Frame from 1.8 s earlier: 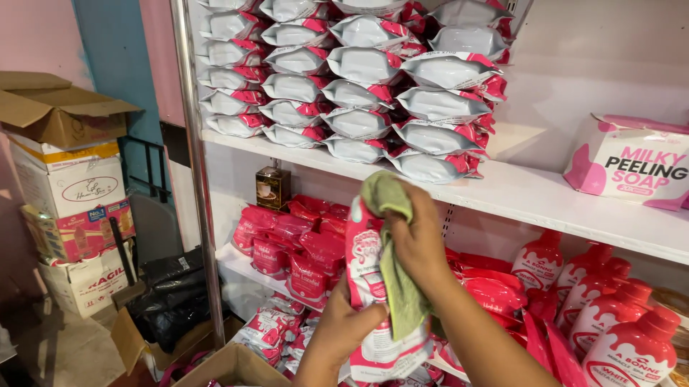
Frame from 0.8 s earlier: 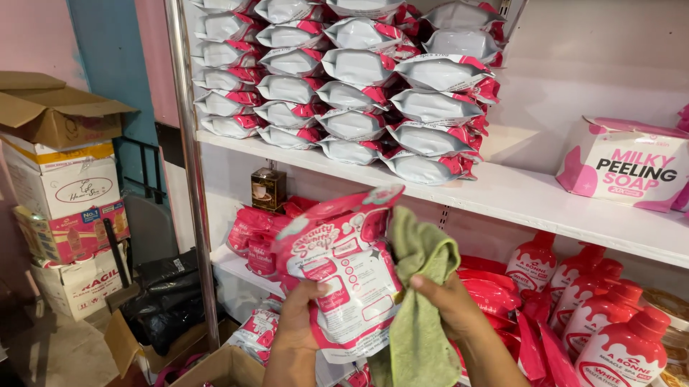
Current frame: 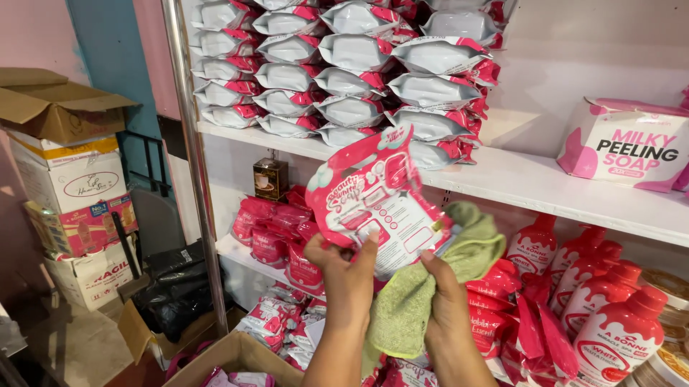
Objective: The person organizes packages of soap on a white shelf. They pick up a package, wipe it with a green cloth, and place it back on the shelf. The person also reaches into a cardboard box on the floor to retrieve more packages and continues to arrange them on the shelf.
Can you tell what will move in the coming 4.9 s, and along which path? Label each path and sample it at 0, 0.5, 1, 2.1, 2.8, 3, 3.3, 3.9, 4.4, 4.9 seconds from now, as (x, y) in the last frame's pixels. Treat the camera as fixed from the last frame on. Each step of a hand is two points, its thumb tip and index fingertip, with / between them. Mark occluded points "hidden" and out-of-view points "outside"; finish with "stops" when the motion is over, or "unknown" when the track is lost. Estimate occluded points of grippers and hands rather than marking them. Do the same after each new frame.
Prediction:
green cloth: (431, 282) (398, 275) (388, 268) (561, 179) stops
pink and white Beauty White soap pouch: (377, 204) (374, 206) (354, 182) (415, 196) (400, 166) (397, 176) (403, 164) (428, 121) outside (479, 19)
left hand: (374, 236)/(330, 229) (336, 214)/(359, 213) (349, 225)/(359, 216) (376, 178)/(379, 163) (344, 133)/(357, 126) (339, 151)/(334, 146) (364, 164)/(352, 141) (387, 106)/(351, 81) (463, 78)/(434, 25) (477, 129)/(464, 60)
right hand: (427, 256)/(418, 244) (393, 279)/(403, 258) (382, 288)/(383, 244) (539, 109)/(542, 87) (435, 194)/(448, 117) (395, 195)/(434, 131) (403, 172)/(461, 126) (410, 195)/(466, 83) (559, 12)/outside outside

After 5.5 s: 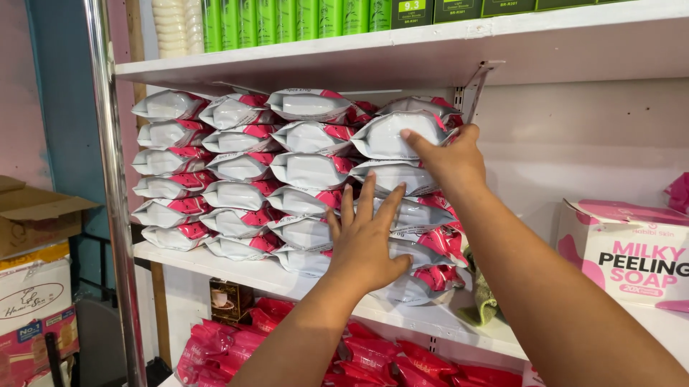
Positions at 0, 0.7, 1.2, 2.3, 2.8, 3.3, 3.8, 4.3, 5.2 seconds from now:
left hand: (408, 264)/(403, 187) (412, 265)/(411, 194) (389, 242)/(373, 189) outside/(212, 304) outside outside outside outside outside
right hand: (404, 136)/(463, 130) (406, 155)/(473, 135) (390, 203)/(407, 141) (201, 364)/(200, 294) outside outside outside outside outside

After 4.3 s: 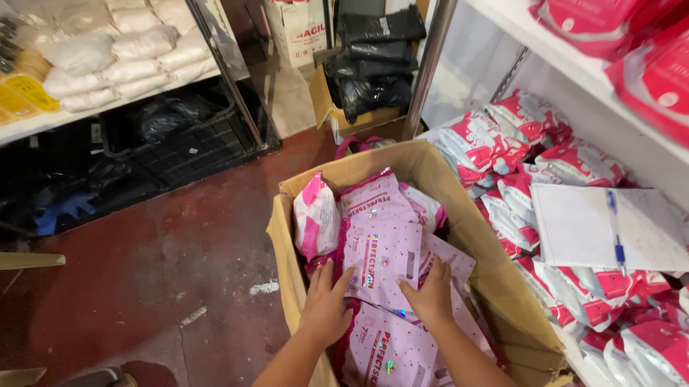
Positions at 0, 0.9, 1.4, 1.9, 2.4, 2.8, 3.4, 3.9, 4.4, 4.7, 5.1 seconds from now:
lilac Perfect Skin pouch: (384, 258) (373, 231) (372, 264) (396, 255) (360, 214) (348, 217) (344, 222) (334, 226) (333, 233) (341, 232) (414, 256)
lilac Perfect Skin pouch: hidden (322, 276) (331, 273) (336, 271) (341, 221) (330, 214) (327, 217) (321, 219) (318, 221) (325, 221) (357, 230)
lilac Perfect Skin pouch: (447, 263) (447, 263) (447, 263) (447, 263) (447, 263) (447, 263) (406, 268) (401, 251) (384, 243) (440, 248) (440, 248)
lilac Perfect Skin pouch: (388, 349) (388, 349) (388, 349) (388, 349) (388, 349) (388, 349) (388, 349) (388, 349) (388, 349) (388, 349) (377, 359)
lilac Perfect Skin pouch: (463, 333) (463, 333) (463, 333) (463, 333) (463, 333) (463, 333) (463, 333) (463, 333) (463, 333) (419, 337) (428, 343)
left hand: (350, 311)/(351, 266) (327, 296)/(323, 294) (349, 295)/(333, 275) (343, 292)/(339, 277) (349, 234)/(339, 221) (376, 256)/(358, 212) (343, 258)/(349, 229) (332, 251)/(335, 225) (328, 249)/(326, 221) (346, 253)/(328, 225) (395, 313)/(410, 291)
right hand: (399, 282)/(438, 254) (442, 255)/(437, 247) (435, 287)/(438, 270) (462, 284)/(466, 266) (394, 246)/(399, 231) (365, 299)/(362, 261) (410, 277)/(403, 260) (431, 247)/(444, 216) (399, 299)/(414, 275) (429, 333)/(462, 317) (423, 344)/(425, 319)

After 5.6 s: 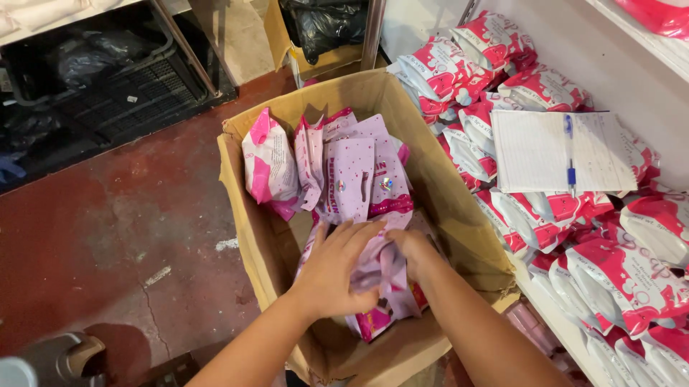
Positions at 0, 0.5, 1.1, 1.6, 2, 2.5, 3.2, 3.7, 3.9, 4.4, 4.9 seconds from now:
green cloth: hidden hidden hidden hidden hidden hidden hidden hidden hidden (624, 286) (568, 268)
lilac Perfect Skin pouch: (344, 263) (330, 237) (311, 257) (309, 325) hidden hidden hidden hidden hidden hidden hidden
lilac Perfect Skin pouch: (393, 263) (378, 222) (384, 229) (384, 229) hidden hidden hidden hidden hidden hidden hidden
left hand: (375, 294)/(382, 223) (324, 243)/(317, 195) (339, 259)/(337, 206) (403, 236)/(445, 174) (507, 249)/(639, 107) unknown
right hand: (384, 233)/(380, 234) (371, 271)/(363, 261) (411, 274)/(401, 249) (469, 234)/(437, 198) outside/(626, 159) unknown

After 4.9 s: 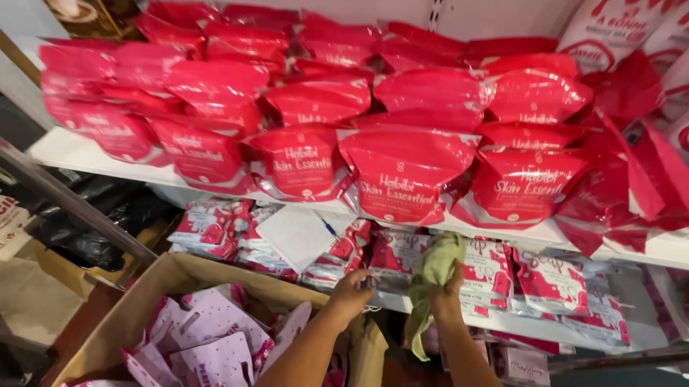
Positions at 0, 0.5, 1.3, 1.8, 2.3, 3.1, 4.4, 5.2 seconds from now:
green cloth: (433, 282) (409, 264) (385, 315) outside hidden hidden outside hidden
pink and white Beauty White soap pouch: (396, 256) (383, 249) (317, 326) (84, 363) outside (23, 373) outside outside
left hand: (373, 291)/(373, 274) (374, 265)/(371, 257) outside/(346, 331) outside/(125, 324) outside/(87, 320) outside outside/(13, 348) outside
right hand: (433, 287)/(455, 258) (415, 268)/(420, 253) (397, 344)/(406, 290) (151, 304)/(199, 240) outside/(60, 322) outside/(202, 300) (256, 259)/(224, 248) outside/(211, 357)

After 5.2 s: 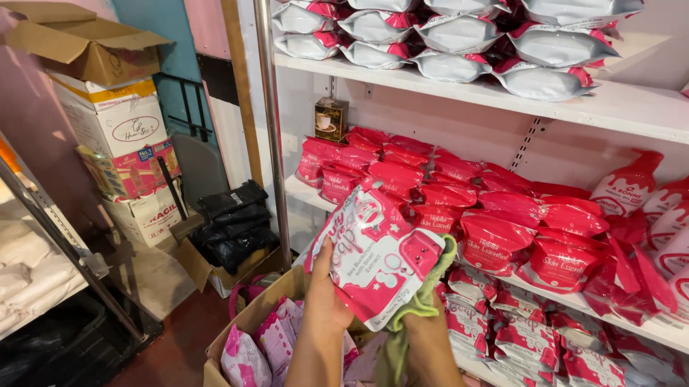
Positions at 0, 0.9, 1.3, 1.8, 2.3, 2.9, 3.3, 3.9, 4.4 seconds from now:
green cloth: (420, 301) (398, 239) (400, 238) (428, 308) (438, 210) (402, 217) (373, 212) (358, 249) (392, 227)
pink and white Beauty White soap pouch: (375, 258) (382, 292) (381, 299) (375, 276) (398, 279) (390, 253) (340, 243) (324, 238) (354, 257)
left hand: (326, 241)/(352, 231) (395, 295)/(400, 248) (399, 297)/(405, 266) (358, 269)/(362, 244) (368, 262)/(338, 233) (396, 280)/(376, 221) (361, 261)/(361, 236) (321, 246)/(356, 228) (347, 250)/(363, 225)
right hand: (397, 304)/(399, 276) (404, 251)/(407, 219) (408, 245)/(416, 219) (442, 258)/(421, 258) (428, 246)/(436, 223) (398, 260)/(398, 220) (372, 250)/(375, 222) (359, 256)/(365, 219) (390, 233)/(398, 207)

